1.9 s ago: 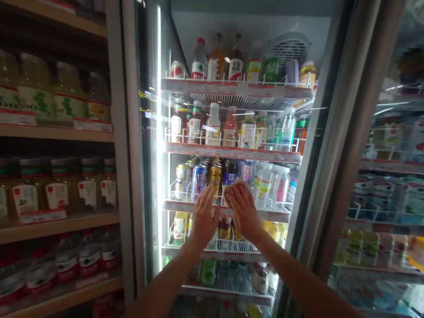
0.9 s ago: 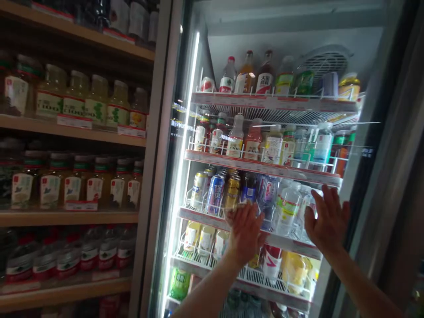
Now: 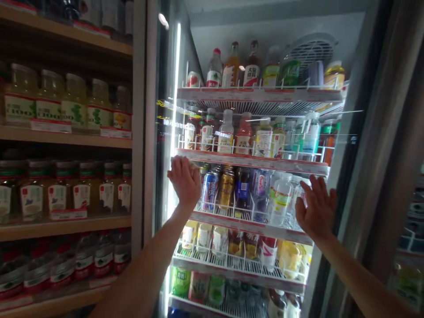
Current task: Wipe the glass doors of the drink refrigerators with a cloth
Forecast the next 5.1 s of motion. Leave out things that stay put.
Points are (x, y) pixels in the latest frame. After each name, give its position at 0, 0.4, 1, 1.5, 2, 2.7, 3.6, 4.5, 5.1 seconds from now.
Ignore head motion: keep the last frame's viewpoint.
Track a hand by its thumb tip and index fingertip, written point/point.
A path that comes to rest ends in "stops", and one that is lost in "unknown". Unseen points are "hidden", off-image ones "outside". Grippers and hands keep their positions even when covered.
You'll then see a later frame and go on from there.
small beige cloth: (185, 168) (221, 179) (187, 171) (204, 174) (223, 180) (198, 184) (228, 164) (292, 211) (316, 184)
left hand: (207, 173)/(202, 158) (229, 193)/(235, 181) (204, 179)/(196, 163) (217, 185)/(213, 169) (229, 194)/(231, 179) (208, 199)/(214, 188) (237, 175)/(241, 160) (294, 218)/(309, 211) (318, 207)/(334, 197)
right hand: (297, 197)/(300, 181) (298, 198)/(300, 181) (297, 198)/(301, 181) (298, 197)/(300, 181) (298, 197)/(300, 181) (298, 197)/(299, 181) (298, 197)/(300, 181) (348, 225)/(354, 204) (380, 244)/(389, 221)

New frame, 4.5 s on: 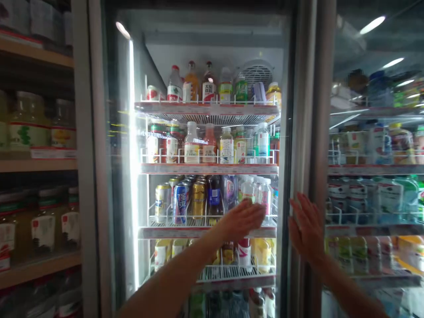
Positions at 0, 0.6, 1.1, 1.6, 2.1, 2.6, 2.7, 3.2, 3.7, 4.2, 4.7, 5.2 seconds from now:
small beige cloth: (252, 212) (269, 185) (242, 149) (250, 173) (254, 146) (234, 158) (224, 158) (195, 154) (170, 167) (178, 176) (182, 186) (138, 191)
left hand: (254, 218)/(265, 209) (272, 204)/(282, 194) (253, 171)/(258, 157) (254, 186)/(262, 174) (264, 160)/(269, 148) (230, 162)/(235, 146) (224, 168)/(230, 154) (198, 168)/(203, 154) (180, 179)/(184, 164) (185, 187)/(188, 173) (190, 199)/(195, 186) (162, 197)/(160, 182)
right hand: (291, 216)/(291, 198) (313, 227)/(313, 208) (290, 220)/(289, 202) (280, 200)/(283, 182) (285, 195)/(290, 177) (254, 173)/(256, 155) (248, 172)/(248, 154) (246, 175)/(245, 158) stops

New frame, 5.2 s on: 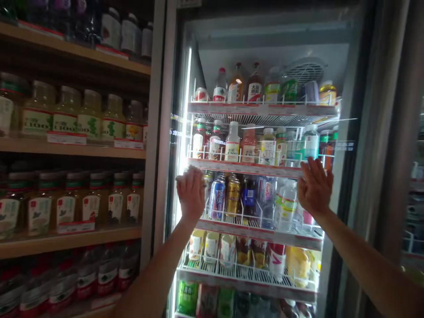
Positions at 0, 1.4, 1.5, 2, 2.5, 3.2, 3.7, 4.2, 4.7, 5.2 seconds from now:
small beige cloth: (192, 180) (200, 187) (206, 181) (239, 174) (258, 188) (209, 148) (225, 158) (268, 165) (272, 166) (283, 167)
left hand: (211, 189)/(211, 175) (214, 201)/(219, 189) (219, 196)/(222, 182) (241, 184)/(248, 172) (255, 194)/(265, 185) (222, 163)/(223, 151) (237, 174)/(241, 160) (280, 179)/(278, 164) (266, 197)/(263, 171) (264, 194)/(266, 173)
right hand: (297, 178)/(301, 162) (283, 203)/(283, 188) (283, 202)/(283, 187) unknown

